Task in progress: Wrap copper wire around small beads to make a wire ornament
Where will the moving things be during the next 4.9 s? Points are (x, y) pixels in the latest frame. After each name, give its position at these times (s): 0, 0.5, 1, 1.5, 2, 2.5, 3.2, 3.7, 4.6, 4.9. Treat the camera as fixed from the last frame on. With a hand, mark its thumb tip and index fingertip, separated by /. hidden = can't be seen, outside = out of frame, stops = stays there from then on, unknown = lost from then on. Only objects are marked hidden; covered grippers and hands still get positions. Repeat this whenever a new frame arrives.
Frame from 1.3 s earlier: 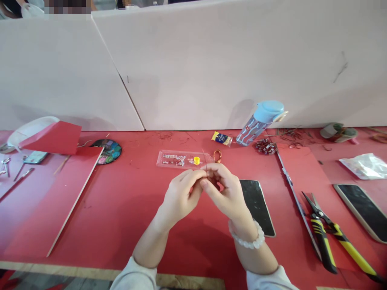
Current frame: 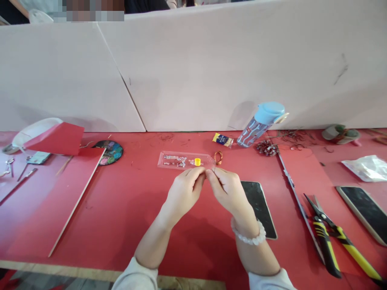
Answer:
thin copper wire with small beads: (205, 170) (204, 176) (208, 184) (208, 182) (211, 180) (220, 186) (216, 191) (215, 189) (205, 176) (204, 180)
left hand: (200, 175)/(208, 175) (194, 168)/(200, 165) (202, 175)/(207, 175) (203, 179)/(207, 176) (206, 185)/(213, 176) (213, 187)/(221, 190) (210, 194)/(214, 196) (212, 193)/(214, 193) (203, 184)/(206, 180) (200, 179)/(202, 179)
right hand: (206, 172)/(218, 188) (212, 194)/(222, 196) (210, 183)/(218, 202) (203, 191)/(210, 200) (211, 184)/(211, 198) (222, 182)/(229, 203) (219, 186)/(230, 206) (211, 183)/(219, 200) (209, 178)/(204, 177) (208, 187)/(206, 189)

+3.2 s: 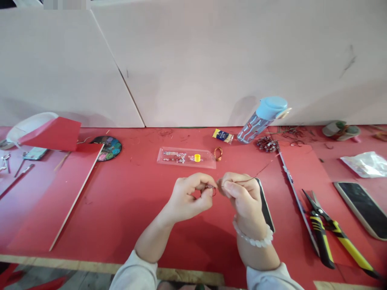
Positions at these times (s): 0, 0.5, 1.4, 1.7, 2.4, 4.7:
thin copper wire with small beads: (216, 188) (214, 186) (205, 173) (203, 177) (203, 176) (197, 200)
left hand: (209, 191)/(214, 193) (212, 190)/(214, 189) (202, 181)/(206, 176) (199, 175)/(201, 175) (199, 176)/(202, 180) (194, 204)/(194, 206)
right hand: (219, 182)/(229, 202) (210, 179)/(219, 196) (209, 174)/(204, 174) (207, 183)/(205, 185) (210, 177)/(205, 182) (262, 192)/(265, 188)

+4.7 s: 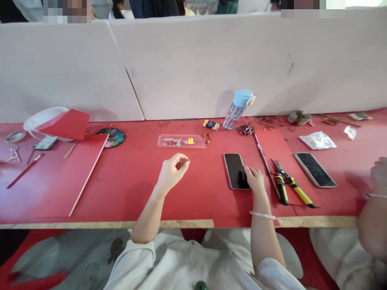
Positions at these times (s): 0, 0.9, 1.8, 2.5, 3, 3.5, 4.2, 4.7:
thin copper wire with small beads: (189, 160) (196, 156) (192, 153) (191, 150) (184, 151) (190, 143) (193, 147) (194, 148)
left hand: (188, 162)/(187, 164) (192, 159)/(193, 160) (188, 154)/(188, 154) (187, 154)/(188, 160) (181, 153)/(184, 158) (187, 146)/(189, 150) (190, 149)/(191, 155) (191, 150)/(192, 156)
right hand: (243, 167)/(246, 164) (253, 167)/(253, 164) (201, 154)/(199, 154) (244, 173)/(248, 162) (245, 161)/(244, 153) (244, 164)/(243, 156) (245, 166)/(242, 158) (245, 167)/(240, 160)

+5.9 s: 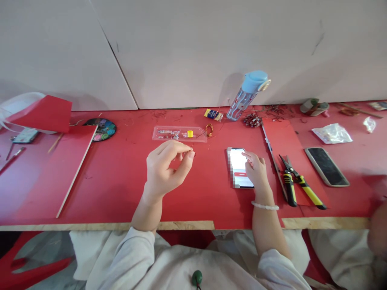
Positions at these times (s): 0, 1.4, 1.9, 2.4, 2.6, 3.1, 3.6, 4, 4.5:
thin copper wire with small beads: (194, 148) (204, 184) (198, 158) (195, 142) (194, 137) (194, 141) (192, 140) (188, 141) (189, 147)
left hand: (191, 152)/(191, 159) (206, 228)/(198, 250) unknown
right hand: (246, 164)/(242, 154) (249, 162)/(244, 156) (248, 163)/(243, 156) (244, 161)/(245, 151) (244, 159)/(247, 150) (246, 159)/(250, 150) (247, 165)/(252, 150) (250, 157)/(254, 145) (194, 149)/(184, 148)

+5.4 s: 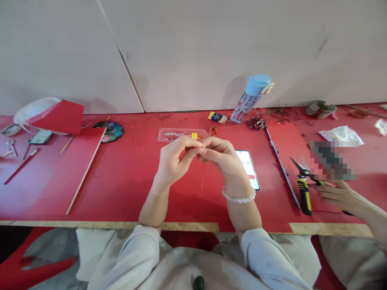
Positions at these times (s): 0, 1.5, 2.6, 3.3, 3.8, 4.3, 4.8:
thin copper wire with small beads: (203, 150) (208, 153) (214, 167) (211, 169) (215, 164) (205, 149) (202, 140)
left hand: (205, 149)/(202, 151) (205, 155)/(203, 155) (211, 166)/(206, 166) (205, 165)/(201, 168) (206, 161)/(202, 163) (202, 151)/(200, 150) (196, 144)/(202, 142)
right hand: (199, 149)/(199, 154) (217, 121)/(215, 140) (227, 117)/(229, 134) (216, 123)/(224, 135) (214, 127)/(216, 138) (217, 129)/(209, 138) (208, 148)/(206, 143)

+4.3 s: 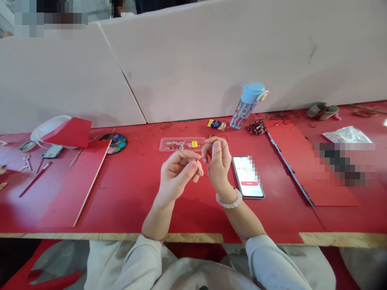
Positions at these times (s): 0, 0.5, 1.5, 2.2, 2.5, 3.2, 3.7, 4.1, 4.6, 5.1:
thin copper wire with small beads: (203, 160) (200, 150) (198, 150) (201, 155) (199, 151) (201, 158) (202, 162) (200, 158) (194, 151) (200, 157)
left hand: (198, 163)/(197, 161) (195, 155)/(200, 152) (192, 154)/(195, 155) (193, 156)/(196, 158) (193, 155)/(196, 157) (193, 151)/(197, 150) (196, 155)/(195, 150) (193, 152)/(192, 151) (193, 152)/(191, 153) (192, 153)/(195, 153)
right hand: (214, 140)/(207, 148) (206, 158)/(204, 153) (203, 160)/(205, 157) (209, 145)/(216, 165) (198, 153)/(214, 164) (198, 166)/(218, 176) (202, 173)/(210, 181) (202, 156)/(201, 152) (192, 156)/(193, 161) (199, 162)/(209, 166)

